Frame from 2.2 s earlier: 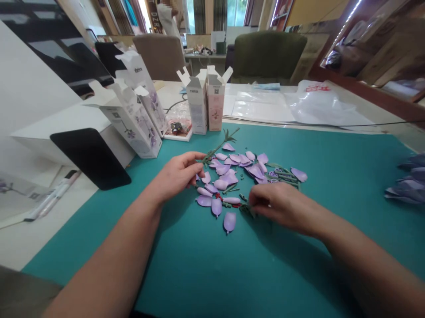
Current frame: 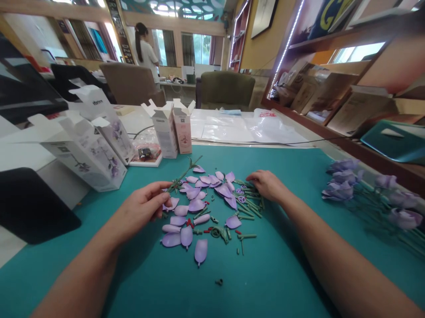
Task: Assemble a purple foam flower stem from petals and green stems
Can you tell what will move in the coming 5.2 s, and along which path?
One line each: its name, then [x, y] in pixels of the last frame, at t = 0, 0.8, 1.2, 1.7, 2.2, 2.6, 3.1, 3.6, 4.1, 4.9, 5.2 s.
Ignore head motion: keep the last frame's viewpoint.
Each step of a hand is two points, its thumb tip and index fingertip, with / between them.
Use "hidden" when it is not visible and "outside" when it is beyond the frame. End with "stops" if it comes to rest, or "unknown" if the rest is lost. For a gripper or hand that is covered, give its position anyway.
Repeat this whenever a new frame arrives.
long green flower stem with sepals: [178, 181] [178, 181] [179, 183] [185, 186] [195, 177] [197, 178] [198, 180] [203, 178] [202, 179] [200, 181] [200, 182]
left hand: [174, 193]/[174, 186] [174, 193]/[175, 186] [174, 194]/[176, 188] [177, 201]/[186, 191] [189, 190]/[198, 179] [192, 190]/[199, 180] [191, 192]/[199, 180] [193, 191]/[199, 181] [194, 192]/[199, 180] [193, 193]/[202, 184] [193, 193]/[202, 184]
right hand: [252, 181]/[245, 182] [245, 184]/[242, 184] [245, 182]/[242, 184] [204, 199]/[203, 196] [191, 186]/[197, 189] [196, 184]/[201, 187] [195, 185]/[201, 189] [196, 183]/[202, 189] [199, 183]/[200, 188] [197, 187]/[201, 191] [196, 187]/[198, 191]

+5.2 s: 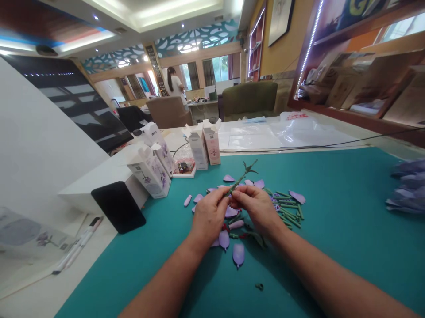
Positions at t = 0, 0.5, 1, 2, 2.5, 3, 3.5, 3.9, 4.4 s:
small dark green connector: [259, 285] [259, 285] [259, 285] [231, 197] [229, 192] hidden hidden hidden hidden
left hand: [228, 197]/[235, 189] [229, 198]/[236, 189] [227, 200]/[233, 192] [222, 193]/[226, 186] [222, 193]/[227, 184] [224, 194]/[227, 187] [228, 195]/[230, 183] [230, 195]/[229, 185] [229, 195]/[226, 185]
right hand: [231, 191]/[232, 195] [232, 192]/[235, 196] [238, 228]/[242, 233] [230, 204]/[233, 203] [229, 191]/[232, 194] stops

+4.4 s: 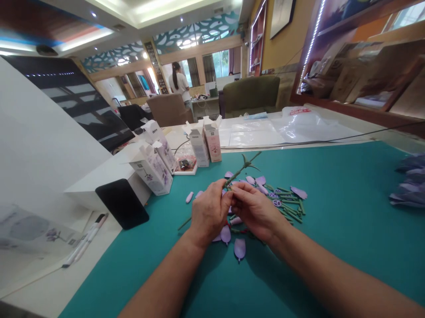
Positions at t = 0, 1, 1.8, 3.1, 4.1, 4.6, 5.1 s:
long green flower stem with sepals: [230, 181] [230, 182] [230, 185] [229, 183] [237, 187] [240, 189] [240, 189]
left hand: [229, 192]/[227, 181] [230, 193]/[226, 183] [228, 191]/[229, 186] [226, 189]/[229, 191] [234, 196]/[237, 196] stops
right hand: [231, 188]/[234, 190] [231, 188]/[234, 191] [232, 187]/[234, 190] [254, 220]/[252, 222] [243, 198]/[242, 195] [245, 197]/[246, 195] [245, 195]/[246, 195]

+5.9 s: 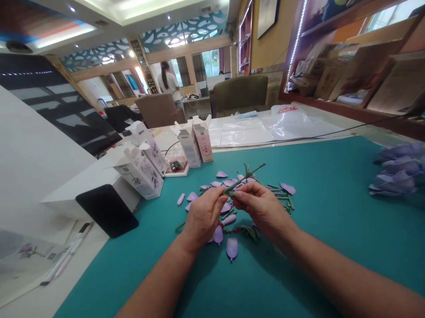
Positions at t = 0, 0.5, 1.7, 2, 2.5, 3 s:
long green flower stem with sepals: [230, 188] [231, 189] [232, 192] [235, 191] [234, 193] [219, 187]
left hand: [225, 197]/[230, 191] [227, 198]/[231, 190] [227, 197]/[231, 203] [229, 198]/[234, 207] [228, 199]/[233, 207] [219, 196]/[218, 202]
right hand: [235, 192]/[240, 195] [236, 193]/[241, 195] [235, 193]/[240, 195] [235, 194]/[241, 195] [234, 194]/[239, 196] [234, 191]/[232, 191]

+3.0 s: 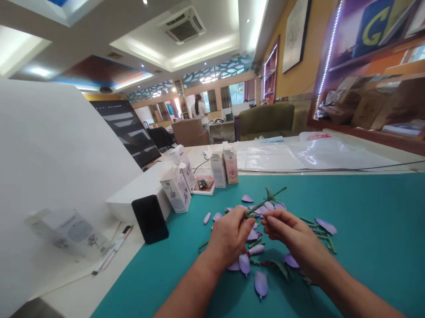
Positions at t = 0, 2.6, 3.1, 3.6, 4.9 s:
long green flower stem with sepals: [252, 210] [229, 202] [231, 201] [241, 203] [256, 211]
left hand: [251, 220]/[250, 225] [234, 199]/[227, 212] [235, 200]/[229, 212] [242, 205]/[237, 220] [259, 218]/[252, 230]

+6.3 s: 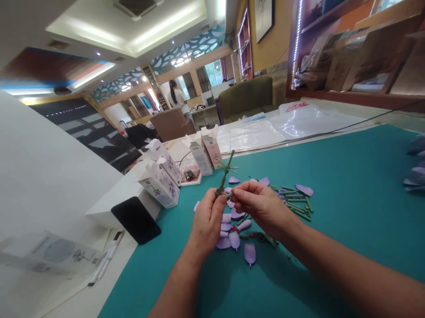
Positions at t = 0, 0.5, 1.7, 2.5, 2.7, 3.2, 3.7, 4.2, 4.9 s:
curled green tendril: [256, 237] [256, 237] [256, 237] [256, 237] [253, 229] [245, 211] [239, 195] stops
left hand: [224, 194]/[227, 201] [226, 197]/[227, 204] [228, 199]/[228, 208] [225, 195]/[223, 209] [221, 191]/[219, 205] [223, 191]/[223, 203] [218, 185]/[226, 201] [221, 187]/[227, 203] [226, 191]/[229, 205]
right hand: [233, 191]/[235, 195] [233, 190]/[236, 195] [233, 194]/[236, 198] [235, 210]/[236, 211] [265, 233]/[257, 233] [259, 230]/[255, 237] [239, 195]/[232, 193] [237, 198]/[232, 190] [238, 201]/[229, 191]

